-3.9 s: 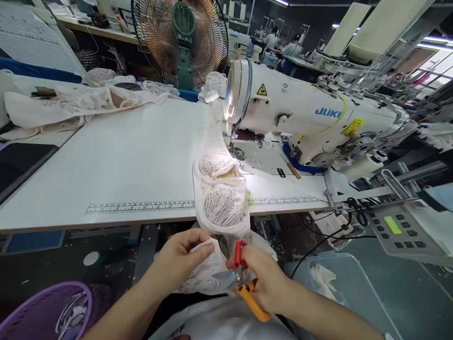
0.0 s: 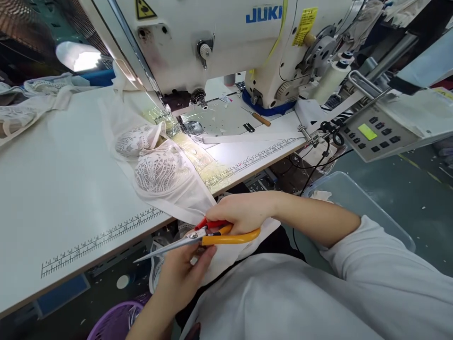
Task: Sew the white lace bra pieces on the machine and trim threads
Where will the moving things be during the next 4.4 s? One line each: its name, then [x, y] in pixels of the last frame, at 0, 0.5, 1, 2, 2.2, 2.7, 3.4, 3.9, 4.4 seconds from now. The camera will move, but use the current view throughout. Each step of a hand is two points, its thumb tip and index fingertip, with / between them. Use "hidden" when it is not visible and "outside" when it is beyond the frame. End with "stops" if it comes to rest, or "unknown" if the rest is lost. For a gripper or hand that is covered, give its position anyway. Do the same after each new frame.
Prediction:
scissors with red and orange handles: [205, 236] [200, 231] [199, 240] [241, 257] [237, 256] [238, 232] [257, 197] [232, 240] [244, 234]
white lace bra: [209, 263] [217, 263] [212, 266] [200, 279] [201, 281] [211, 261] [222, 241] [206, 261] [196, 262]
left hand: [213, 246]/[215, 253] [212, 243]/[212, 241] [211, 245]/[208, 258] [205, 246]/[204, 257] [206, 245]/[204, 256] [209, 245]/[207, 241] [198, 248]/[202, 256] [195, 258]/[198, 266] [168, 266]/[168, 268]
right hand: [222, 240]/[226, 227] [222, 241]/[224, 223] [218, 244]/[222, 229] [236, 285]/[252, 265] [230, 283]/[245, 263] [226, 255]/[237, 237] [256, 207]/[252, 198] [242, 245]/[239, 240] [249, 241]/[248, 238]

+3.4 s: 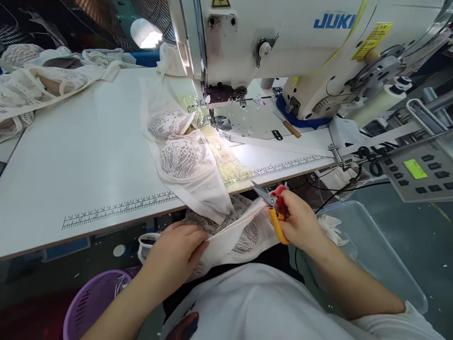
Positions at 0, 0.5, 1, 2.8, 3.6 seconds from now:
scissors with red and orange handles: [274, 206] [240, 243] [253, 240] [263, 238] [269, 231]
white lace bra: [230, 241] [213, 257] [203, 255] [224, 258] [219, 264]
left hand: [205, 241]/[205, 249] [200, 250]/[200, 258] [175, 250]/[174, 252] [234, 226]/[228, 236] [227, 226]/[217, 237]
right hand: [270, 216]/[269, 206] [249, 250]/[248, 244] [255, 248]/[257, 245] [256, 268]/[271, 243] [254, 245]/[273, 239]

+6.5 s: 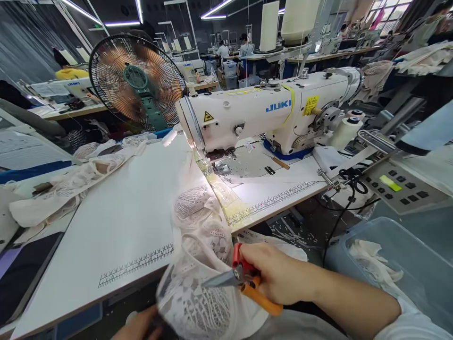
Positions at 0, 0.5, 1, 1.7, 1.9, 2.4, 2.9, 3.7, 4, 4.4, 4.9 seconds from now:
scissors with red and orange handles: [242, 276] [259, 308] [254, 280] [248, 259] [245, 263] [244, 266] [247, 254] [284, 301] [286, 301] [284, 277] [304, 247]
white lace bra: [198, 302] [219, 338] [219, 313] [263, 295] [264, 296] [261, 300] [258, 289] [248, 302] [249, 300] [254, 293] [244, 284]
right hand: [249, 291]/[246, 281] [271, 309]/[262, 308] [265, 281]/[255, 277] [266, 278]/[264, 267] [261, 278]/[262, 265] [258, 276]/[262, 263] [254, 271]/[258, 253] [278, 331]/[291, 312] [273, 324]/[292, 308] [273, 286]/[272, 268] [293, 253]/[296, 248]

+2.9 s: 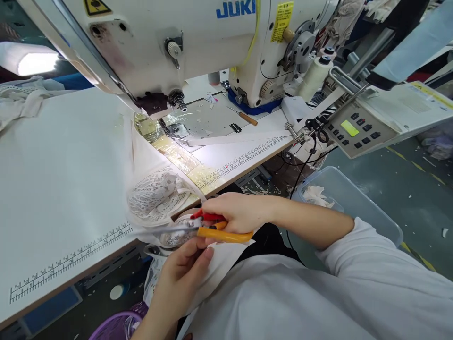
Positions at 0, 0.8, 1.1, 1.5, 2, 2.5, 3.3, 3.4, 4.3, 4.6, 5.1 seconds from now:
scissors with red and orange handles: [204, 227] [246, 257] [249, 255] [245, 238] [266, 205] [211, 265] [248, 248] [251, 248] [236, 222] [219, 212] [226, 244]
white lace bra: [212, 264] [207, 276] [207, 275] [212, 266] [206, 256] [201, 292] [191, 288] [197, 287] [207, 283] [200, 285] [194, 289]
left hand: [218, 248]/[215, 252] [213, 246]/[208, 260] [213, 247]/[209, 260] [224, 250]/[230, 255] [181, 258]/[186, 257] [192, 270]/[202, 276] [151, 272]/[159, 274] [164, 262]/[168, 259] [206, 243]/[217, 258] [200, 241]/[205, 265] [195, 241]/[187, 266]
right hand: [213, 241]/[217, 223] [240, 284]/[253, 264] [237, 278]/[254, 259] [233, 250]/[233, 233] [255, 213]/[258, 208] [221, 261]/[219, 260] [241, 266]/[246, 256] [246, 264]/[251, 254] [211, 242]/[214, 231] [208, 255]/[214, 226] [228, 284]/[235, 253]

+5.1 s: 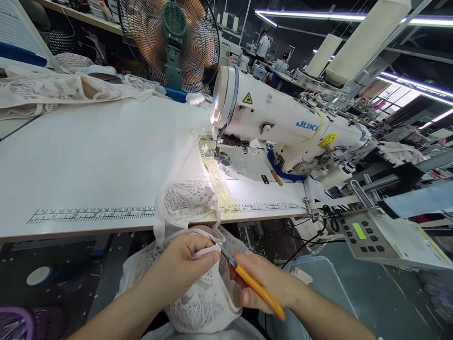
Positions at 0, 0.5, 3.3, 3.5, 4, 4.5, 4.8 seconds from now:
scissors with red and orange handles: [241, 271] [240, 272] [262, 269] [213, 294] [201, 309] [218, 292] [216, 297]
white lace bra: [204, 297] [201, 299] [182, 296] [168, 289] [143, 303] [163, 292] [171, 272]
left hand: [219, 253]/[204, 272] [216, 251]/[196, 265] [134, 276]/[129, 270] [134, 277]/[135, 276] [94, 311]/[106, 310] [110, 302]/[123, 298] [125, 282]/[131, 276]
right hand: [242, 307]/[238, 287] [227, 289]/[245, 282] [249, 268]/[247, 263] [216, 283]/[211, 275] [194, 299]/[198, 307] [210, 296]/[212, 292] [214, 282]/[216, 291]

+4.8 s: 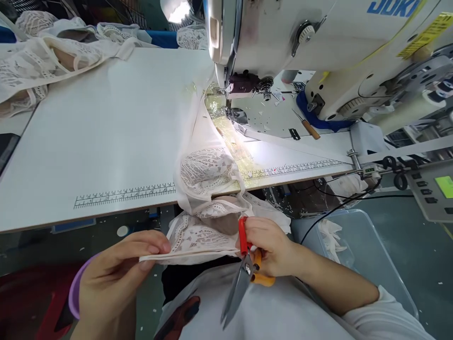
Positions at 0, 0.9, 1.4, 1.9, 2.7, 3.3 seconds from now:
scissors with red and orange handles: [248, 264] [247, 263] [235, 249] [247, 244] [210, 252] [214, 236]
white lace bra: [198, 246] [197, 239] [201, 248] [229, 259] [192, 250] [199, 265]
left hand: [157, 257]/[157, 256] [150, 250]/[149, 247] [175, 249]/[187, 237] [211, 245]/[211, 256] [186, 253]/[177, 267] [180, 259]/[171, 273]
right hand: [243, 251]/[247, 259] [246, 247]/[252, 259] [235, 247]/[243, 248] [243, 256]/[256, 244] [219, 247]/[218, 244] [219, 243]/[218, 238]

